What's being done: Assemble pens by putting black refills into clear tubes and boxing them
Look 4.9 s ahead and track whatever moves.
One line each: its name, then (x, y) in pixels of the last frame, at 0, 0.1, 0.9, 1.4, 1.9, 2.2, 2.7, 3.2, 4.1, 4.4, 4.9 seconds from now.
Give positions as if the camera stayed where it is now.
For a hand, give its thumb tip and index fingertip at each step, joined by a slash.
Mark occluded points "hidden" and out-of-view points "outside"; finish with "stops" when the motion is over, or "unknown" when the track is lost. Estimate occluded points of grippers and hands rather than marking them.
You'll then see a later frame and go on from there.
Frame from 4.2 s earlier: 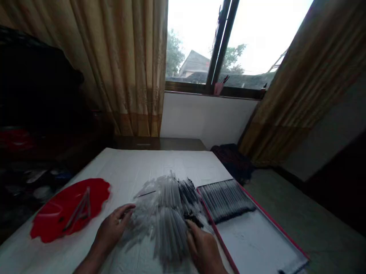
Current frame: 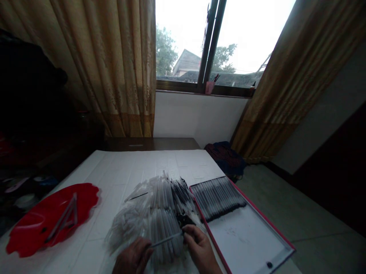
clear pen tube: (168, 240) (167, 240) (168, 238) (168, 238) (168, 238) (167, 238) (168, 238) (163, 232) (161, 234) (157, 228) (157, 228)
black pen refill: hidden hidden hidden hidden hidden hidden hidden (184, 219) (190, 226) (193, 198) hidden
left hand: (151, 253)/(153, 249) (152, 255)/(152, 242) (149, 251)/(151, 244) (149, 251)/(152, 245) (151, 251)/(152, 242) (149, 250)/(152, 243) (151, 251)/(152, 239) (147, 247)/(149, 241) (146, 243)/(147, 237) (143, 238)/(143, 233) (143, 239)/(142, 234)
right hand: (183, 235)/(182, 231) (183, 234)/(182, 230) (185, 232)/(184, 228) (188, 231)/(185, 228) (188, 231)/(186, 228) (188, 231)/(185, 228) (187, 231)/(185, 228) (190, 226)/(189, 222) (200, 221)/(199, 222) (202, 203)/(205, 204) (191, 212)/(193, 212)

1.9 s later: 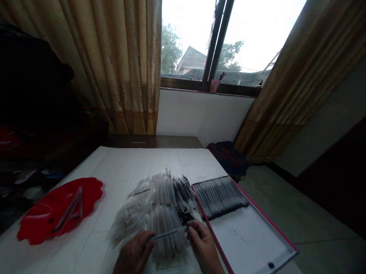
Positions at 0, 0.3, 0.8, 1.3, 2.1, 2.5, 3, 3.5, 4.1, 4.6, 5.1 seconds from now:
clear pen tube: (170, 233) (169, 234) (170, 233) (165, 227) (164, 229) (159, 223) (159, 223) (167, 235) (207, 224) hidden hidden
black pen refill: hidden hidden hidden (185, 216) (191, 223) (196, 195) hidden hidden hidden hidden hidden
left hand: (153, 245)/(155, 236) (152, 244)/(154, 237) (154, 245)/(155, 234) (150, 240)/(152, 235) (148, 237)/(149, 231) (146, 232)/(145, 228) (145, 233)/(145, 228) (153, 246)/(155, 239) (129, 235)/(130, 256) (124, 230)/(128, 218) (121, 236)/(124, 222)
right hand: (189, 227)/(187, 225) (189, 227)/(187, 224) (189, 227)/(187, 225) (192, 223)/(191, 219) (202, 218)/(201, 219) (205, 201)/(207, 202) (194, 209)/(195, 209) (173, 227)/(167, 231) (206, 225)/(198, 224) (178, 217)/(183, 231) (177, 215)/(179, 225)

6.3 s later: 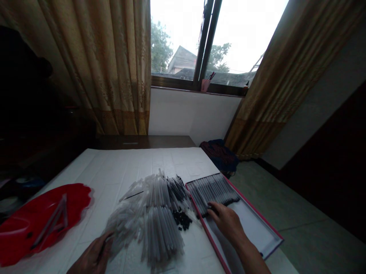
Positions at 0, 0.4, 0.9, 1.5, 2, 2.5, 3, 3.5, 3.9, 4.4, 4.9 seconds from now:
clear pen tube: (202, 204) (196, 205) (168, 250) (163, 238) stops
left hand: (108, 245)/(112, 233) (124, 250)/(126, 231) unknown
right hand: (210, 209)/(206, 205) (213, 211)/(210, 210) (185, 229)/(185, 240) (181, 229)/(178, 226) (183, 228)/(180, 225) (183, 228)/(180, 226) (184, 229)/(180, 226) (183, 229)/(181, 227) (184, 229)/(180, 227) (187, 227)/(185, 223) (183, 228)/(182, 226)

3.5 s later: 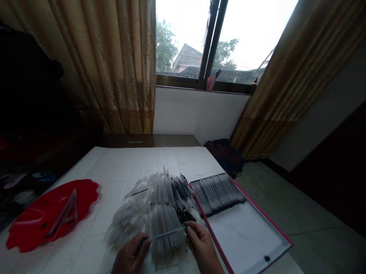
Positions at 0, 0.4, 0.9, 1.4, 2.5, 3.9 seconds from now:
clear pen tube: (168, 233) (167, 233) (166, 233) (167, 233) (158, 223) hidden
black pen refill: hidden hidden (188, 226) hidden (190, 192) hidden
left hand: (149, 244)/(150, 240) (149, 243)/(150, 238) (148, 242)/(149, 241) (148, 243)/(149, 241) (141, 235)/(141, 232) (135, 236)/(136, 227)
right hand: (187, 227)/(185, 225) (187, 228)/(184, 225) (191, 225)/(189, 221) (187, 226)/(185, 225) (192, 199)/(194, 200) (181, 229)/(180, 222)

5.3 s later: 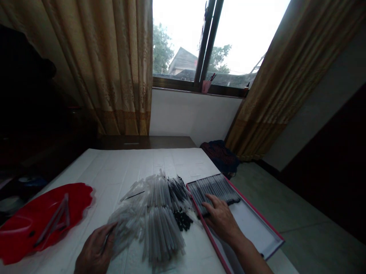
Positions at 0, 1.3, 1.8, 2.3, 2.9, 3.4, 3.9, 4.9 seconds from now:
clear pen tube: hidden (168, 245) (165, 244) (166, 244) (164, 244) (164, 244) (168, 237) (167, 241)
right hand: (209, 215)/(202, 204) (187, 229)/(182, 236) (182, 236)/(181, 237) (182, 239)/(182, 235) (182, 237)/(179, 234) (181, 236)/(179, 234) (183, 226)/(182, 229) (184, 235)/(184, 228)

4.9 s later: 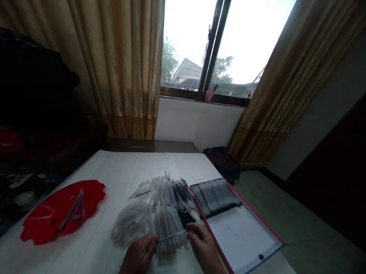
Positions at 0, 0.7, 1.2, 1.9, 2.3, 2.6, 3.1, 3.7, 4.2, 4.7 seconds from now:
clear pen tube: (172, 236) (169, 227) (170, 228) (168, 229) (159, 216) (159, 215) (166, 223) (168, 228) (169, 228) (174, 224)
black pen refill: hidden (187, 218) (187, 218) (190, 224) (196, 195) (191, 195) hidden hidden hidden hidden
left hand: (157, 237)/(154, 254) (155, 232)/(154, 245) (155, 233)/(154, 247) (155, 232)/(153, 238) (146, 226)/(145, 225) (149, 225)/(148, 224) (154, 232)/(153, 228) (157, 233)/(156, 235) (156, 226)/(156, 238) (164, 233)/(166, 236)
right hand: (188, 231)/(188, 225) (190, 221)/(187, 219) (192, 221)/(186, 218) (201, 221)/(199, 222) (205, 199)/(206, 200) (197, 201)/(197, 200) (180, 216)/(176, 217) (183, 222)/(179, 222) (185, 222)/(180, 221) (188, 211)/(182, 217)

